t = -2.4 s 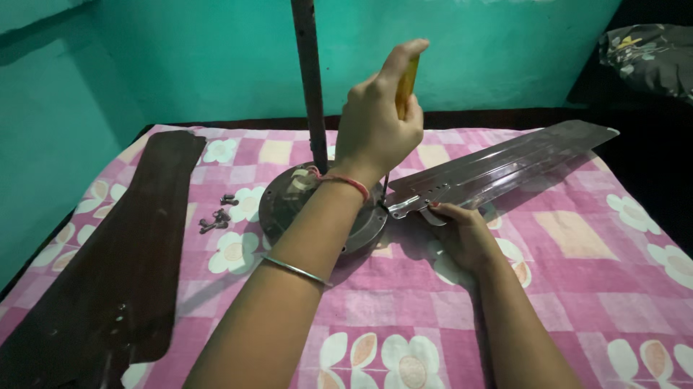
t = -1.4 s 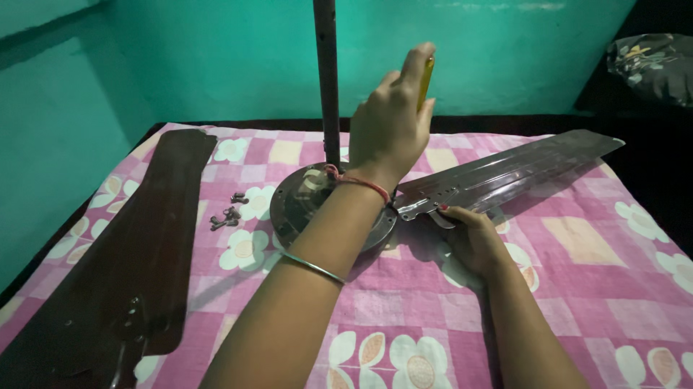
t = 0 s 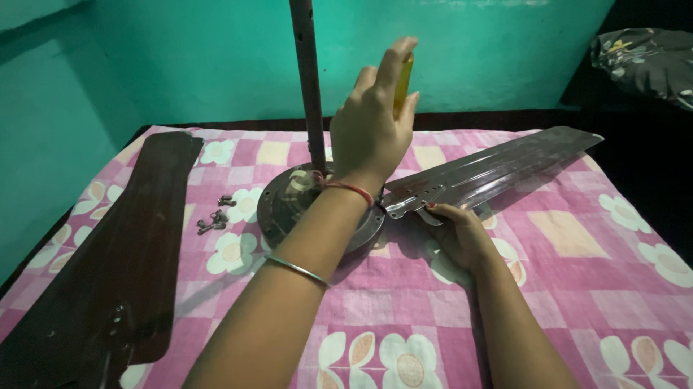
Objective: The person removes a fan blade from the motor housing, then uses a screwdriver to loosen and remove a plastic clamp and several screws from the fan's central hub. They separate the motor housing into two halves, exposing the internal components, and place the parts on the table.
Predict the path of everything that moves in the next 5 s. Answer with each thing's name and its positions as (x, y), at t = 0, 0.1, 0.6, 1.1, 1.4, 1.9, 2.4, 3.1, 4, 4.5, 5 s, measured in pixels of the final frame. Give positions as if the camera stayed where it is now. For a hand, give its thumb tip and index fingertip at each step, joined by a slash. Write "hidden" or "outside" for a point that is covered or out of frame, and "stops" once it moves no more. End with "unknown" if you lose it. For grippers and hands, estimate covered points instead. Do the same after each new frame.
yellow-handled screwdriver: (397, 117) (398, 118) (399, 118) (398, 119) (399, 122) (395, 117) (386, 180) (334, 182) (186, 244) (198, 243) (235, 260)
dark brown fan blade: (496, 169) (495, 169) (495, 170) (496, 170) (497, 171) (496, 171) (495, 173) (490, 182) (368, 205) stops
left hand: (413, 97)/(407, 43) (416, 96)/(410, 45) (417, 104)/(413, 42) (408, 99)/(410, 31) (423, 108)/(416, 46) (409, 116)/(404, 102) (389, 191)/(388, 182) (365, 187)/(360, 185) (201, 204)/(199, 204) (204, 199)/(209, 208) (231, 206)/(222, 203)
right hand: (434, 206)/(422, 203) (434, 206)/(421, 203) (435, 206)/(424, 204) (435, 206)/(424, 203) (435, 206)/(428, 203) (436, 207)/(428, 204) (439, 206)/(427, 205) (450, 202)/(514, 194) (222, 228)/(209, 213) (234, 240)/(228, 237) (235, 251)/(232, 240)

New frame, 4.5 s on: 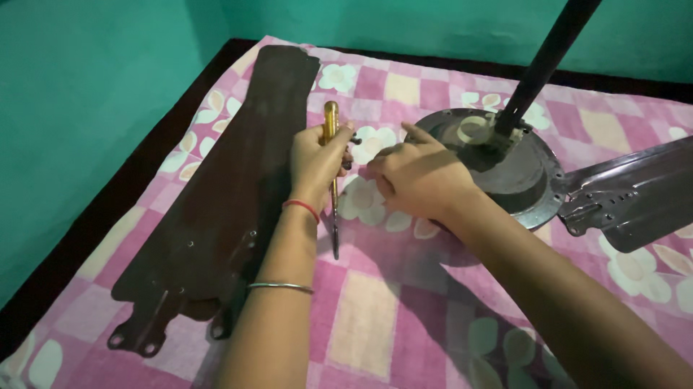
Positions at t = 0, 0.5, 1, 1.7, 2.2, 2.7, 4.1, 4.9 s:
yellow-handled screwdriver: (334, 176) (365, 207) stops
dark brown fan blade: (652, 189) (652, 189) (652, 189) outside outside (692, 197) (658, 185) (639, 196)
left hand: (351, 129)/(351, 140) (385, 143)/(371, 137) (507, 170)/(498, 162) (652, 205)/(635, 182) (621, 183)/(589, 168) (657, 223)/(594, 238) (615, 196)/(606, 177) (648, 214)/(588, 205)
right hand: (386, 183)/(375, 178) (402, 198)/(398, 184) (565, 224)/(586, 185) outside outside outside outside/(673, 206) (678, 191)/(665, 222)

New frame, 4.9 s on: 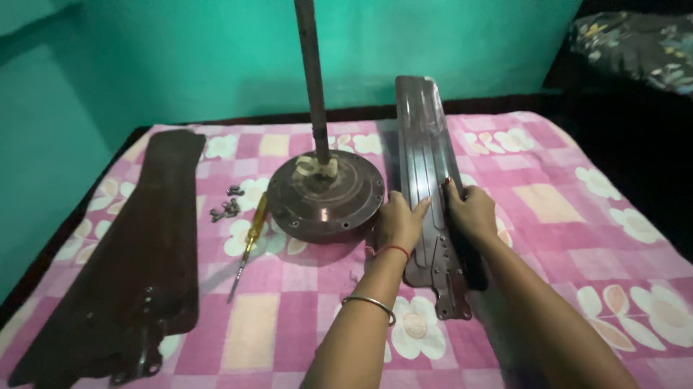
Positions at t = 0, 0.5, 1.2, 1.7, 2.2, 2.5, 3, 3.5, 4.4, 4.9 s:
yellow-handled screwdriver: (249, 244) (249, 244) (249, 244) (249, 244) (249, 244) (249, 244) (249, 244) (246, 243) (310, 228) (382, 208)
dark brown fan blade: (430, 189) (413, 52) (171, 122) (165, 245) (153, 256) stops
left hand: (430, 199)/(402, 204) (409, 65)/(365, 76) (91, 87)/(99, 114) (117, 230)/(118, 255) (114, 248)/(115, 251) (195, 216)/(193, 216) (268, 213)/(259, 196) (264, 238)/(246, 207) (331, 243)/(339, 225) (310, 220)/(280, 191)
right hand: (448, 179)/(457, 202) (441, 35)/(448, 83) (171, 67)/(217, 102) (167, 221)/(197, 221) (195, 251)/(198, 236) (256, 236)/(253, 224) (313, 252)/(289, 232) (331, 247)/(306, 230) (343, 249)/(340, 220) (384, 210)/(385, 208)

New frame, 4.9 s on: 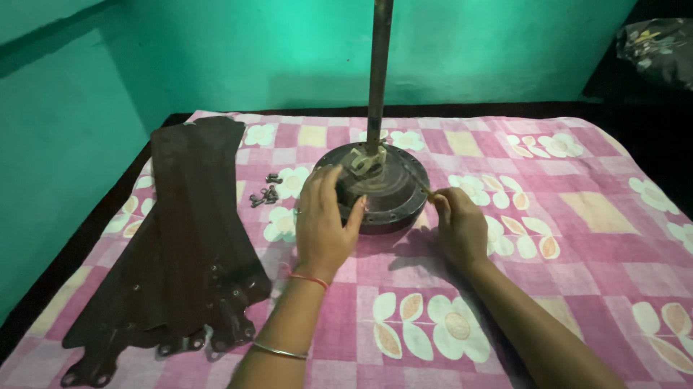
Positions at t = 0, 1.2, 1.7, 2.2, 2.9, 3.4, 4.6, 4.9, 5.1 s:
yellow-handled screwdriver: (430, 196) (448, 191) (431, 184) (417, 206) (414, 207) (415, 209) (416, 208) (414, 207) (411, 209)
left hand: (365, 200)/(337, 168) (312, 186)/(312, 180) (329, 199)/(314, 193) (362, 178)/(344, 153) (359, 167)/(354, 153) stops
right hand: (437, 196)/(436, 195) (420, 200)/(419, 210) (427, 187)/(418, 190) (423, 218)/(425, 198) (428, 223)/(423, 208) (425, 226)/(427, 212) (441, 235)/(425, 204) (432, 232)/(423, 207) (418, 235)/(418, 204)

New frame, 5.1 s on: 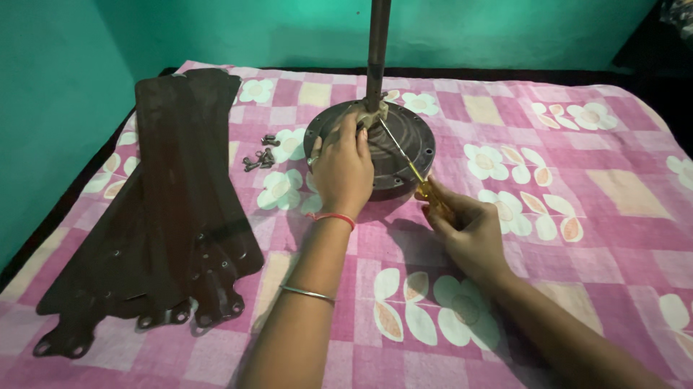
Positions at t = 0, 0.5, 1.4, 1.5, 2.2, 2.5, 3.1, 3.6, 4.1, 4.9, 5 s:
yellow-handled screwdriver: (420, 180) (428, 175) (436, 174) (434, 175) (430, 180) (431, 179) (429, 181) stops
right hand: (425, 210)/(428, 176) (447, 197)/(431, 174) (460, 193)/(445, 182) (456, 200)/(441, 179) (453, 198)/(437, 186) (449, 201)/(444, 185) (450, 199)/(440, 186) (455, 196)/(433, 201) (453, 199)/(435, 201) (450, 191)/(430, 201) (441, 199)/(432, 197)

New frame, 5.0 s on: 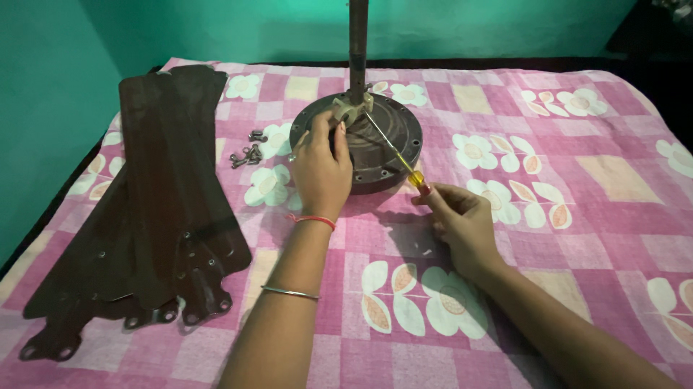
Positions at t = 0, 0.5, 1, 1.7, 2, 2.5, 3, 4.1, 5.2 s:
yellow-handled screwdriver: (413, 174) (414, 172) (415, 170) (416, 172) (416, 170) (416, 172) (416, 171) (427, 164) (424, 163)
right hand: (427, 190)/(419, 189) (438, 186)/(422, 195) (437, 180)/(415, 192) (441, 181)/(425, 194) (435, 191)/(429, 178) (436, 192)/(429, 183) (436, 194)/(430, 178) (441, 179)/(445, 163) (438, 181)/(440, 164)

